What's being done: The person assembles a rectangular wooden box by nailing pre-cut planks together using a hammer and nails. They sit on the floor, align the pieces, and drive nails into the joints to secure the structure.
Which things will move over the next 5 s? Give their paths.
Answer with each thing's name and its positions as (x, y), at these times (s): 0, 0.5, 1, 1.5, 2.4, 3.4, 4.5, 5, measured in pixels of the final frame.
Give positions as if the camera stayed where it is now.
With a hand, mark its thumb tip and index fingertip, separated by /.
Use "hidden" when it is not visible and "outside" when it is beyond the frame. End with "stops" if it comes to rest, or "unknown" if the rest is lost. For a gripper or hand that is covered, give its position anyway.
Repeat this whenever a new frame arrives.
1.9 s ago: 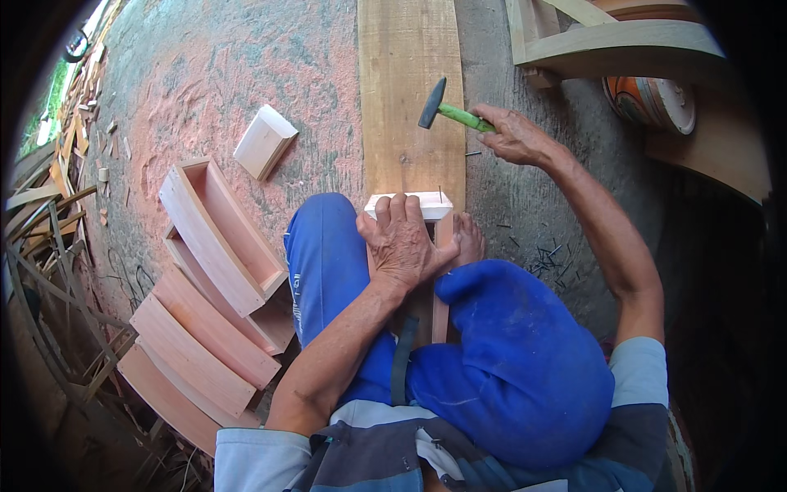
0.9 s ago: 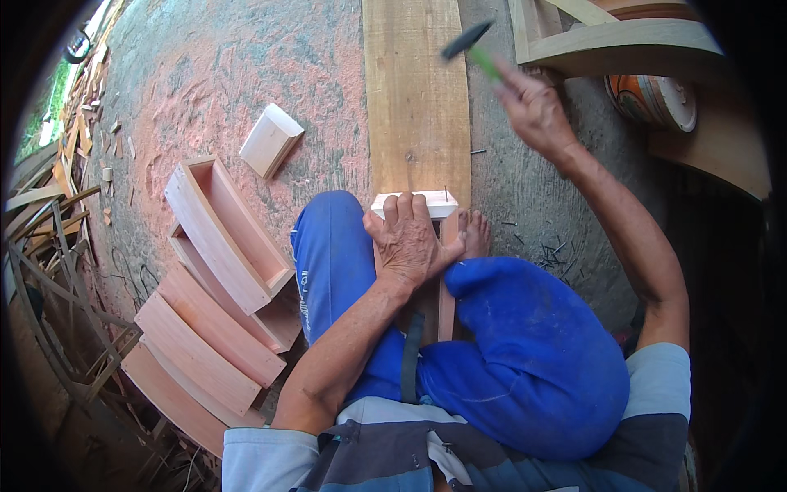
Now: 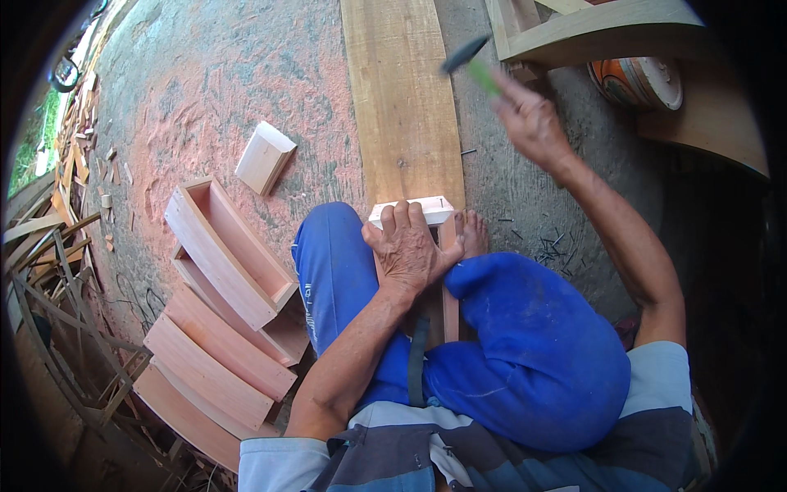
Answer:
green-handled hammer: (483, 76) (490, 57) (468, 167) (513, 169) (526, 223) stops
rectangular wooden box frame: (418, 268) (416, 270) (416, 271) (420, 279) (434, 285) (423, 196) (450, 165) (426, 178)
left hand: (454, 243)/(415, 206) (451, 245)/(411, 211) (450, 245)/(411, 212) (460, 249)/(417, 208) (418, 223)/(392, 183) (404, 222)/(381, 195) (433, 189)/(397, 152) (417, 190)/(378, 161)
right hand: (484, 104)/(471, 80) (490, 121)/(472, 97) (488, 176)/(461, 162) (505, 170)/(516, 150) (455, 253)/(466, 243) (442, 208)/(448, 170) (483, 179)/(505, 153) (444, 171)/(464, 155)

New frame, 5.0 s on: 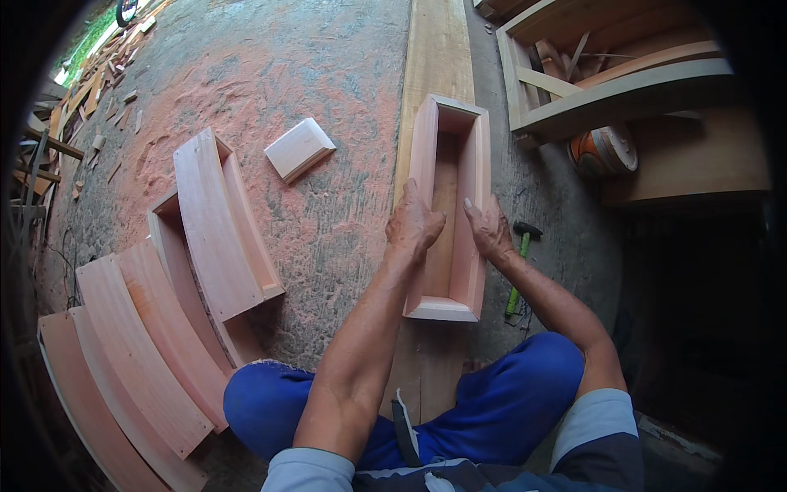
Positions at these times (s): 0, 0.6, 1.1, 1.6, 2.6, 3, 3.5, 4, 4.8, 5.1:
rectangular wooden box frame: (448, 209) (447, 206) (442, 206) (421, 200) (395, 190) (387, 189) (414, 201) (414, 225) (439, 219) (497, 195)
left hand: (441, 214)/(408, 186) (426, 215)/(417, 195) (414, 177)/(406, 180) (399, 158)/(395, 169) (344, 147)/(357, 165) (330, 148)/(347, 162) (370, 161)/(351, 168) (379, 214)/(370, 214) (449, 205)/(444, 185) (480, 148)/(467, 124)
right hand: (466, 203)/(479, 200) (494, 271)/(471, 272) (484, 264)/(465, 263) (448, 295)/(435, 272) (401, 303)/(407, 282) (398, 298)/(403, 280) (470, 269)/(466, 254) (488, 279)/(479, 266) (498, 281)/(500, 258) (597, 197)/(579, 165)

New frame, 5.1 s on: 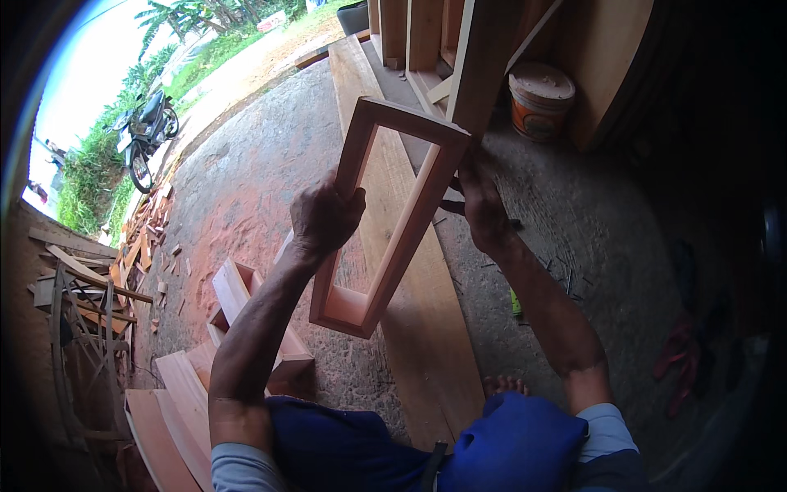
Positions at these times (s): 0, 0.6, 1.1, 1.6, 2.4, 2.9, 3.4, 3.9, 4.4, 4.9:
green-handled hammer: (513, 280) (513, 280) (513, 280) (504, 260) (259, 160) (301, 159) (206, 171) (256, 127) outside hidden
rectangular wooden box frame: (387, 215) (342, 214) (338, 218) (321, 228) (328, 227) (336, 232) (321, 236) stops
left hand: (358, 191)/(343, 181) (319, 217)/(291, 198) (306, 210)/(270, 127) (295, 230)/(272, 137) (300, 224)/(296, 130) (310, 229)/(316, 131) (290, 232)/(294, 136) (288, 234)/(294, 141) stops
right hand: (465, 155)/(458, 140) (361, 172)/(363, 88) (375, 202)/(368, 130) (502, 262)/(511, 244) (406, 136)/(328, 93) (445, 171)/(366, 102) (396, 84)/(342, 51) (477, 137)/(378, 92) unknown

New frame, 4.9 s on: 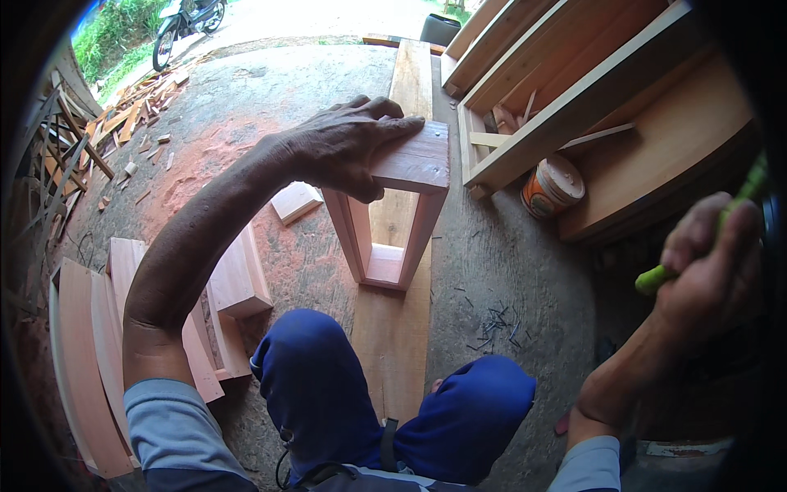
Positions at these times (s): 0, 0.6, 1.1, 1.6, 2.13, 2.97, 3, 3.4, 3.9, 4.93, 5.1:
green-handled hammer: (753, 187) (531, 175) (515, 122) (488, 143) (546, 225) (579, 185) (581, 179) (504, 153) (481, 174) (617, 114) (492, 148)
rectangular wooden box frame: (392, 203) (400, 200) (408, 202) (403, 204) (398, 178) (405, 190) (408, 191) (396, 197) (390, 202) (399, 203) (400, 202)
left hand: (366, 185)/(412, 120) (377, 168)/(403, 107) (380, 171)/(410, 112) (382, 174)/(405, 117) (395, 84)/(397, 87) (391, 129)/(406, 105) (387, 139)/(404, 112) (371, 153)/(385, 124) (369, 161)/(391, 129) (377, 157)/(393, 132) (377, 159)/(402, 127)
right hand: (707, 204)/(705, 156) (536, 211)/(543, 167) (541, 151)/(531, 108) (504, 179)/(500, 135) (534, 250)/(553, 218) (548, 230)/(561, 187) (558, 225)/(573, 179) (522, 216)/(525, 160) (557, 216)/(565, 160) (562, 177)/(574, 125) (517, 196)/(514, 147)

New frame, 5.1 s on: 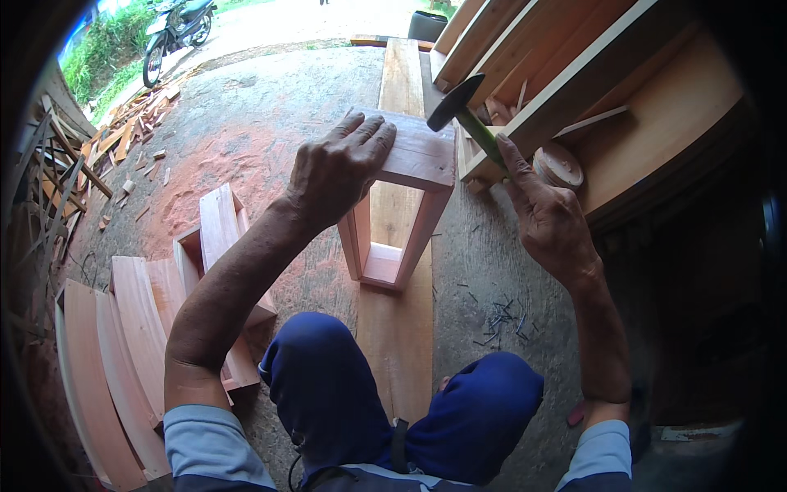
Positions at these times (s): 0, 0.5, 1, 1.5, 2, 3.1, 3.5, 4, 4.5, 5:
green-handled hammer: (482, 138) (526, 207) (499, 221) (480, 244) (474, 283) (460, 293) (462, 304) stops
rectangular wooden box frame: (393, 200) (396, 180) (396, 182) (388, 180) (388, 240) (388, 251) stops
left hand: (367, 159)/(390, 124) (395, 100)/(400, 82) (394, 82)/(392, 84) (369, 193)/(346, 155) (376, 212)/(372, 201) (369, 235)/(362, 216) (367, 237)/(360, 224) (374, 228)/(363, 216) (378, 245)/(369, 233) (376, 244)/(366, 232)
right hand: (513, 185)/(506, 135) (521, 238)/(541, 204) (494, 248)/(510, 219) (454, 269)/(465, 252) (459, 302)/(463, 289) (453, 304)/(468, 292) (451, 313)/(469, 298) (451, 317)/(469, 297) (442, 312)/(444, 301) (451, 314)/(456, 302)

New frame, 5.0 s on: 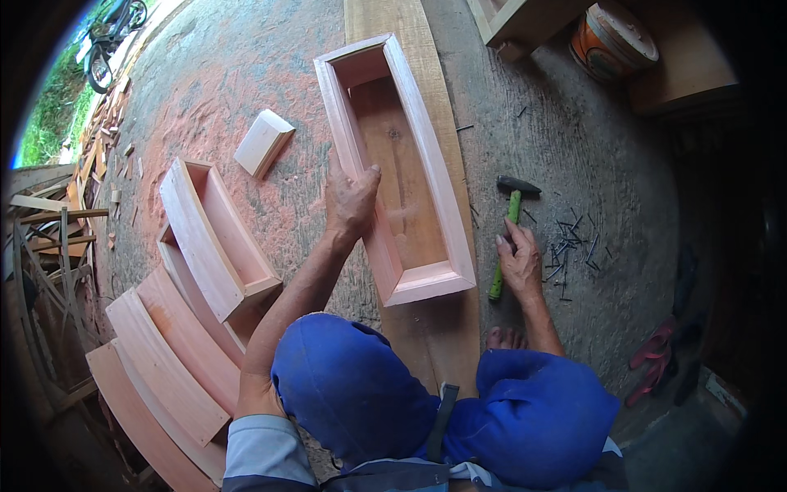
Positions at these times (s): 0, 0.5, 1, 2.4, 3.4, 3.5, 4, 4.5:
rectangular wooden box frame: (395, 170) (393, 170) (396, 173) (348, 190) (403, 138) stops
small metal nail: hidden hidden hidden hidden hidden hidden (573, 245) (558, 279)
left hand: (375, 167)/(359, 151) (369, 171)/(353, 154) (371, 187)/(367, 172) (272, 195)/(304, 192) (358, 140)/(357, 132) (344, 155)/(334, 139) (359, 205)/(356, 185) (352, 224)/(356, 207)
right hand: (501, 240)/(505, 220) (507, 233)/(524, 204) (476, 240)/(484, 218) (414, 276)/(409, 245) (510, 246)/(509, 237) (549, 262)/(550, 256) (575, 254)/(577, 246) (564, 292)/(566, 290)

